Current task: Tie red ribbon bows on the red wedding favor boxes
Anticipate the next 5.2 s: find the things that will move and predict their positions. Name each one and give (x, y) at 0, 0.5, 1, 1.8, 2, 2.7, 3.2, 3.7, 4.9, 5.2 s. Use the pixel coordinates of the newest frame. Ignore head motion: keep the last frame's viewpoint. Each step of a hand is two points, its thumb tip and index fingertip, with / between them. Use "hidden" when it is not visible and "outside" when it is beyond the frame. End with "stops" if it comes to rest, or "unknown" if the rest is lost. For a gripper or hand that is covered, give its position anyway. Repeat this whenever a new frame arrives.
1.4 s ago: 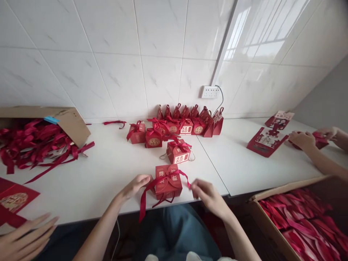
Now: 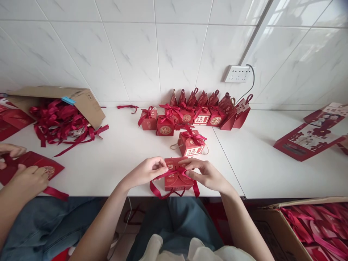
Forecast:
red wedding favor box: (178, 175) (178, 177) (178, 177) (177, 178) (178, 178) (181, 182) (177, 176) stops
red satin ribbon: (178, 170) (178, 163) (180, 164) (177, 165) (178, 166) (181, 168) (174, 168) (175, 166) stops
left hand: (168, 169)/(164, 172) (176, 165)/(175, 162) (178, 160)/(175, 164) (175, 159)/(177, 164) (175, 158)/(177, 163) (177, 162)/(179, 163) (166, 171)/(165, 168) (168, 170)/(160, 178) (176, 159)/(173, 163) (175, 170)/(179, 168)
right hand: (186, 171)/(181, 172) (181, 163)/(177, 164) (183, 166)/(181, 169) (181, 170)/(180, 168) (181, 168)/(182, 166) (183, 170)/(185, 169) (181, 167)/(179, 169) (181, 166)/(177, 166) (180, 167)/(177, 167) (182, 167)/(183, 164)

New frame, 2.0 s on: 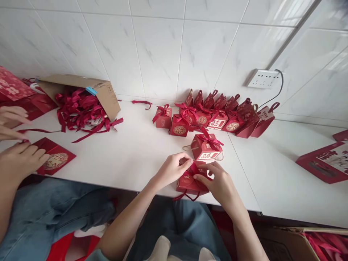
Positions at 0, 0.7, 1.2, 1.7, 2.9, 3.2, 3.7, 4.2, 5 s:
left hand: (192, 160)/(193, 165) (193, 165)/(194, 165) (181, 172)/(178, 168) (184, 172)/(174, 178) (191, 160)/(187, 165) (190, 172)/(193, 170) (187, 170)/(191, 172) (192, 164)/(193, 173) (190, 162)/(189, 176)

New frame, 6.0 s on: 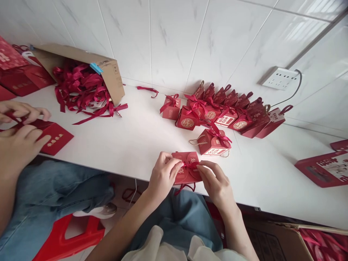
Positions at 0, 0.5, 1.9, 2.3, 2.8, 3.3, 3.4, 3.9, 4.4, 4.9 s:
left hand: (180, 163)/(182, 164) (181, 170)/(183, 170) (177, 161)/(176, 170) (178, 160)/(180, 168) (178, 160)/(179, 168) (180, 162)/(182, 152) (180, 162)/(182, 149) (179, 162)/(178, 145) (176, 160)/(173, 160) (176, 162)/(174, 166)
right hand: (203, 172)/(196, 167) (206, 170)/(204, 172) (198, 160)/(203, 174) (195, 164)/(198, 172) (202, 162)/(203, 171) (200, 164)/(202, 171) (201, 163)/(206, 169) (188, 141)/(191, 139) (194, 169)/(198, 170) (195, 166)/(200, 177)

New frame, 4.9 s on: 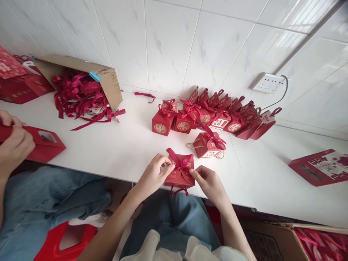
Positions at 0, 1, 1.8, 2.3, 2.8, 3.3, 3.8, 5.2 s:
red wedding favor box: (181, 172) (180, 171) (180, 172) (180, 172) (180, 173) (168, 171) stops
red satin ribbon: (181, 166) (180, 166) (181, 167) (181, 167) (181, 169) (172, 167) (168, 167) (168, 170)
left hand: (172, 165)/(170, 168) (170, 163)/(164, 169) (171, 164)/(167, 169) (172, 166)/(166, 170) (171, 170)/(167, 166) (153, 155)/(145, 143) (160, 165)/(159, 155) (159, 163)/(154, 171)
right hand: (190, 167)/(196, 179) (193, 164)/(196, 174) (192, 166)/(195, 174) (193, 166)/(197, 173) (195, 172)/(203, 177) (200, 171)/(200, 177) (176, 171)/(179, 155) (180, 161)/(184, 170)

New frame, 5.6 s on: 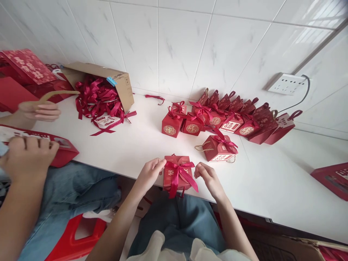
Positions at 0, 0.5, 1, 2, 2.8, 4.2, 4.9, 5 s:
red wedding favor box: (178, 173) (178, 174) (178, 176) (218, 170) (263, 184) (322, 206) (269, 187) (264, 186)
red satin ribbon: (178, 170) (178, 170) (178, 173) (221, 173) (274, 194) outside (272, 187) (266, 187)
left hand: (166, 160)/(159, 171) (169, 164)/(167, 166) (171, 168)/(171, 169) (211, 174)/(211, 176) (272, 207)/(288, 213) (243, 179)/(239, 177) (249, 173)/(240, 165) (253, 179)/(242, 170)
right hand: (198, 164)/(197, 174) (182, 191)/(189, 154) (183, 192)/(190, 156) (212, 187)/(243, 160) (252, 203)/(303, 181) outside/(324, 200) (261, 205)/(306, 188) (254, 202)/(294, 184)

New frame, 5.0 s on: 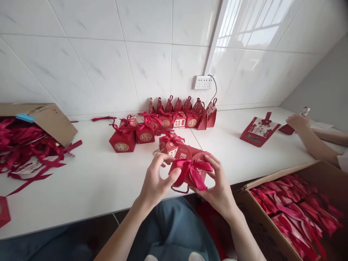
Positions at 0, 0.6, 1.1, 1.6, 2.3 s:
red wedding favor box: (189, 167) (216, 186) (266, 200) (290, 210) outside
red satin ribbon: (191, 167) (224, 192) (275, 210) (288, 209) outside
left hand: (176, 165)/(174, 161) (227, 212)/(230, 218) (287, 232)/(292, 242) (258, 178)/(253, 183) (271, 204)/(267, 202)
right hand: (192, 183)/(205, 156) (216, 205)/(239, 176) (259, 220)/(297, 196) (294, 231)/(329, 209) outside

